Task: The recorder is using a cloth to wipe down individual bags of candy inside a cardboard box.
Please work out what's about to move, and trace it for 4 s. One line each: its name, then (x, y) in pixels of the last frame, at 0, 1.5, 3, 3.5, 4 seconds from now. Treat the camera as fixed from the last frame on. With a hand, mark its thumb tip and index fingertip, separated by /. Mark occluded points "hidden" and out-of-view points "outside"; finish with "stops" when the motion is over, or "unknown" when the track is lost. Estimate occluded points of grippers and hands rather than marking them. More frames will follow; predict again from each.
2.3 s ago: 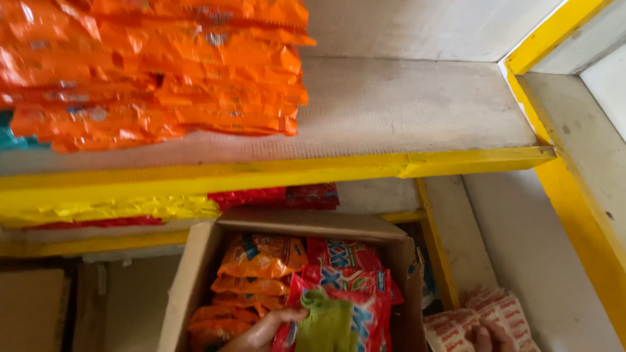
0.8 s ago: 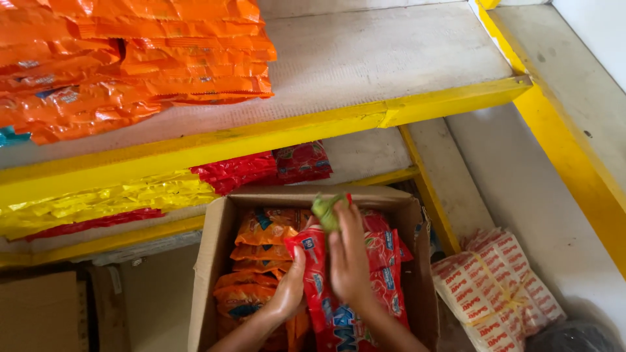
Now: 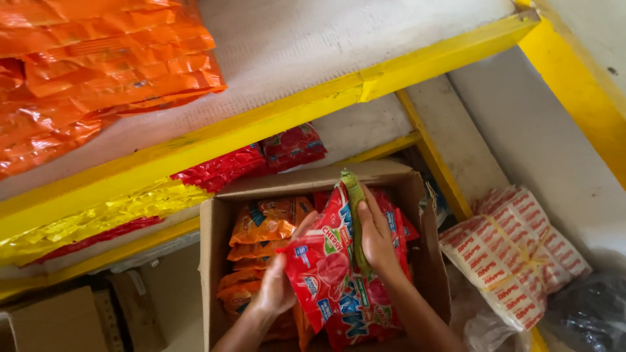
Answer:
green cloth: (355, 215) (334, 218) (331, 213) (291, 253) (304, 241)
red Maxx cherry candy bag: (321, 256) (333, 281) (327, 258) (323, 260) (321, 261)
left hand: (284, 256)/(317, 215) (324, 258)/(334, 247) unknown
right hand: (361, 206)/(355, 184) (337, 227)/(335, 200) (333, 226)/(333, 197) (309, 258)/(285, 239) (317, 245)/(303, 228)

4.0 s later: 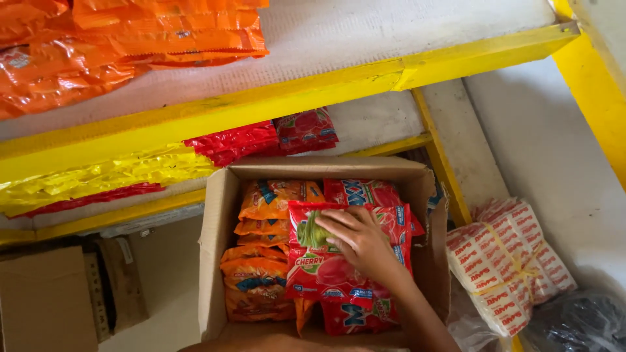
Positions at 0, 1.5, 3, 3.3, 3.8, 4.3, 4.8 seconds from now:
green cloth: (316, 231) (358, 229) (320, 228) (348, 212) (339, 215) stops
red Maxx cherry candy bag: (331, 252) (333, 260) (343, 230) (336, 243) (332, 243) stops
left hand: outside (314, 214)/(311, 191) (292, 216)/(317, 221) (297, 216)/(325, 220) (299, 229)/(327, 219) (294, 236)/(331, 218) (290, 236)/(330, 221)
right hand: (328, 236)/(316, 218) (350, 240)/(346, 212) (320, 242)/(319, 225) (353, 211)/(352, 203) (340, 219)/(340, 210) (336, 225)/(341, 208) (334, 227)/(339, 208)

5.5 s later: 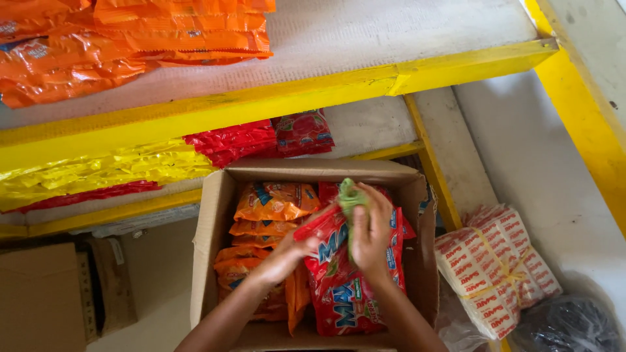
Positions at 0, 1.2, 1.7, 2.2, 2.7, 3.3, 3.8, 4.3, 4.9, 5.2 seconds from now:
green cloth: (351, 205) (376, 210) (345, 171) (287, 208) (302, 208) (307, 212) (306, 211) (313, 209) (350, 197) (353, 198)
red Maxx cherry candy bag: (328, 240) (302, 213) (318, 215) (318, 212) (330, 217) (328, 219) (328, 216) (318, 223) stops
left hand: (314, 239)/(333, 221) (259, 195)/(300, 201) (294, 197)/(330, 193) (279, 205)/(308, 190) (287, 222)/(307, 203) (285, 223)/(298, 196) (283, 218)/(297, 183) (280, 222)/(292, 185) stops
right hand: (359, 206)/(355, 188) (408, 201)/(380, 195) (354, 180)/(361, 147) (292, 221)/(293, 190) (305, 230)/(308, 198) (308, 234)/(313, 199) (306, 236)/(314, 200) (317, 229)/(327, 189) (355, 195)/(359, 162) (361, 186)/(362, 168)

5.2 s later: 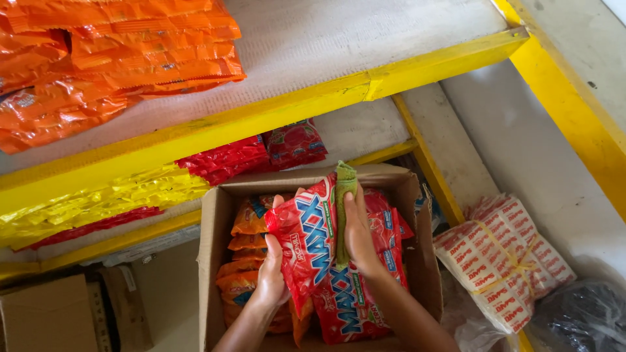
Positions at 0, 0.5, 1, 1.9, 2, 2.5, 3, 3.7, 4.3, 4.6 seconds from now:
green cloth: (344, 207) (348, 207) (359, 202) (341, 199) (336, 197) (342, 197) (299, 217) (317, 246) (405, 225) (401, 228)
red Maxx cherry candy bag: (306, 238) (307, 237) (314, 232) (312, 229) (308, 229) (313, 230) (307, 222) (300, 211) (348, 221) (341, 239)
left hand: (270, 238)/(282, 202) (269, 236)/(282, 199) (298, 227)/(322, 229) (288, 227)/(318, 222) (286, 226)/(314, 220) (288, 229)/(317, 220) (275, 221)/(300, 205) (251, 213)/(299, 203) (288, 222)/(292, 201) (284, 222)/(302, 207)
right hand: (350, 195)/(351, 176) (351, 192)/(349, 176) (358, 187)/(352, 169) (345, 196)/(348, 167) (341, 203)/(348, 170) (351, 197)/(352, 164) (305, 242)/(308, 199) (328, 264)/(310, 219) (391, 215)/(383, 199) (376, 221)/(367, 194)

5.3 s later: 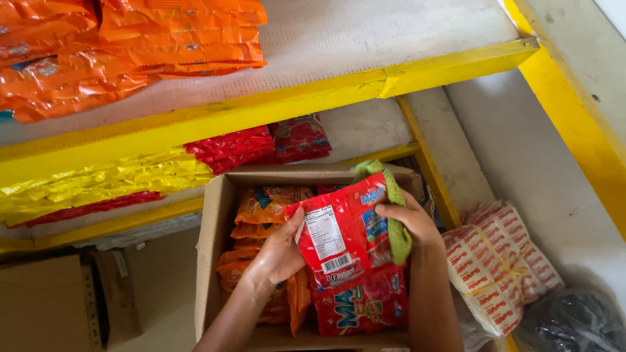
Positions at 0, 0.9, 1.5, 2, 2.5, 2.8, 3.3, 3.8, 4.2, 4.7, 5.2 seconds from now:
green cloth: (394, 213) (360, 203) (355, 209) (315, 205) (321, 217) (364, 188) (376, 197) (362, 215) (380, 178) (379, 182) (338, 195)
red Maxx cherry candy bag: (342, 230) (327, 220) (325, 222) (330, 203) (322, 194) (342, 212) (341, 224) (340, 217) (350, 229) (362, 240) (323, 234)
left hand: (301, 205)/(329, 211) (287, 198)/(317, 201) (289, 199)/(327, 200) (296, 227)/(316, 202) (300, 237)/(325, 211) (341, 254)/(348, 215) (338, 278)/(355, 230) (334, 264)/(348, 220) (343, 282)/(377, 251) (354, 294)/(371, 231) (337, 268)/(324, 201)
right hand: (374, 213)/(369, 192) (354, 200)/(375, 165) (357, 196)/(364, 168) (316, 231)/(313, 200) (318, 247)/(327, 205) (362, 212)/(362, 183) (373, 227)/(365, 193) (355, 234)/(352, 201) (404, 198)/(393, 183) (391, 188)/(377, 187) (339, 210)/(340, 184)

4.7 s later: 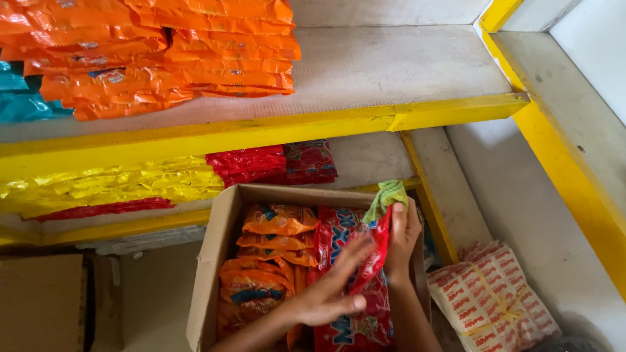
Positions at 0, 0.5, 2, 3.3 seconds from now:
green cloth: (386, 200) (349, 209) (311, 240) (313, 263)
red Maxx cherry candy bag: (370, 252) (333, 245) (297, 261) (305, 267)
left hand: (363, 299)/(378, 245) (344, 279)/(333, 216) (275, 279)/(293, 262) (276, 280)/(296, 263)
right hand: (398, 207)/(385, 205) (350, 223)/(351, 200) (307, 267)/(310, 232) (304, 294)/(311, 256)

